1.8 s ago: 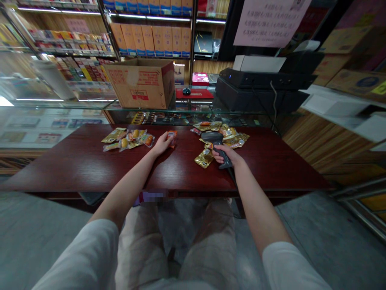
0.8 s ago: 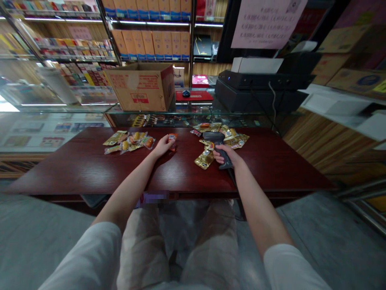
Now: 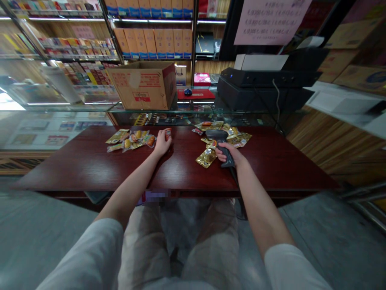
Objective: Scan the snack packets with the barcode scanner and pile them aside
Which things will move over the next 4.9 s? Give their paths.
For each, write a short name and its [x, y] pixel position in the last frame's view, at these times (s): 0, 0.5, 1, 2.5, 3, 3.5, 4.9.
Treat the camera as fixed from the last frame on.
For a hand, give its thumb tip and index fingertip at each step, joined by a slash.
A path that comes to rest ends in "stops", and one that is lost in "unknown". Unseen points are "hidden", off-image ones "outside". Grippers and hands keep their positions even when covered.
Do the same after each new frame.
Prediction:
small clear orange snack packet: [168, 134] [159, 138] [151, 141] [151, 141] [151, 141] [151, 141] hidden
gold foil snack packet: hidden hidden [204, 130] [183, 133] [180, 132] [182, 133] [169, 127]
left hand: [170, 137]/[171, 132] [158, 135]/[156, 127] [202, 140]/[208, 130] [180, 137]/[176, 133] [180, 137]/[179, 132] [182, 141]/[181, 133] [174, 131]/[170, 129]
right hand: [217, 145]/[218, 147] [217, 144]/[218, 145] [222, 139]/[222, 141] [217, 144]/[218, 146] [218, 144]/[217, 146] [218, 143]/[220, 147] [224, 138]/[222, 140]

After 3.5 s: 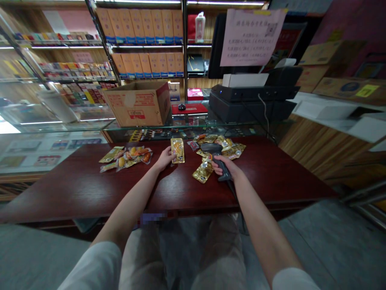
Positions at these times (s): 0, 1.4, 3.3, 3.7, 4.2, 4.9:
dark gray barcode scanner: [218, 159] [222, 154] [227, 153] [212, 152] [208, 154] [208, 156]
gold foil snack packet: [177, 150] [164, 145] [152, 161] stops
small red-backed snack packet: [193, 145] [193, 145] [187, 153] [177, 148] [173, 146] [174, 151]
left hand: [178, 156]/[177, 148] [169, 146]/[165, 145] [193, 160]/[188, 145] [182, 152]/[178, 145] [178, 153]/[173, 140] [178, 157]/[175, 145]
right hand: [213, 157]/[215, 161] [218, 152]/[217, 154] [218, 144]/[215, 144] [206, 145]/[204, 147] [201, 150]/[201, 152] [200, 152]/[200, 153]

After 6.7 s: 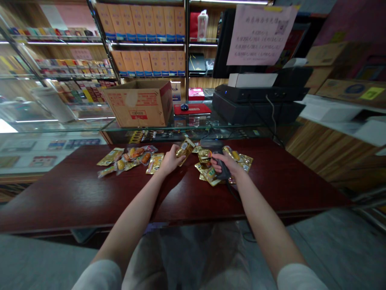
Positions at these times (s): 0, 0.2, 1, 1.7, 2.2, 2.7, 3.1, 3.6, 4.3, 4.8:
dark gray barcode scanner: [219, 160] [219, 160] [225, 159] [229, 157] [229, 156] [227, 156] [223, 160] [222, 159] [228, 156] [231, 155]
gold foil snack packet: [185, 149] [187, 149] [158, 152] [155, 154] [155, 154] [155, 154] [155, 154] [155, 154] hidden hidden
gold foil snack packet: hidden hidden [200, 147] [200, 147] [190, 146] [186, 148] [179, 144] [176, 148] [153, 151] [155, 152]
left hand: [184, 157]/[180, 151] [185, 157]/[181, 151] [170, 155]/[164, 150] [202, 152]/[195, 151] [192, 147]/[188, 146] [186, 146]/[185, 144] [178, 144]/[176, 140] [173, 148]/[171, 141] [174, 152]/[169, 150] [200, 147]/[199, 140]
right hand: [211, 155]/[210, 157] [210, 156]/[211, 157] [217, 151]/[217, 152] [222, 149]/[222, 150] [222, 149]/[220, 150] [221, 150]/[218, 151] [214, 156]/[213, 158] [214, 156]/[214, 157] [222, 150]/[221, 152] [226, 147]/[224, 150]

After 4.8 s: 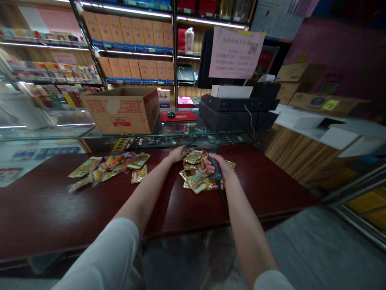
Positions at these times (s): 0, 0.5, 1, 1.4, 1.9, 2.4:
dark gray barcode scanner: [213, 162] [211, 162] [200, 166] stops
small clear orange snack packet: [186, 151] [175, 149] [164, 156] [162, 154] [168, 168] [169, 170]
left hand: [185, 154]/[185, 147] [175, 152]/[174, 148] [158, 155]/[165, 155] [163, 160]/[161, 150] [162, 160]/[163, 156] [168, 178]/[173, 166]
right hand: [208, 154]/[206, 157] [205, 155]/[204, 157] [195, 162]/[194, 164] [195, 163]/[192, 164] [193, 164]/[193, 166] [193, 165]/[194, 166]

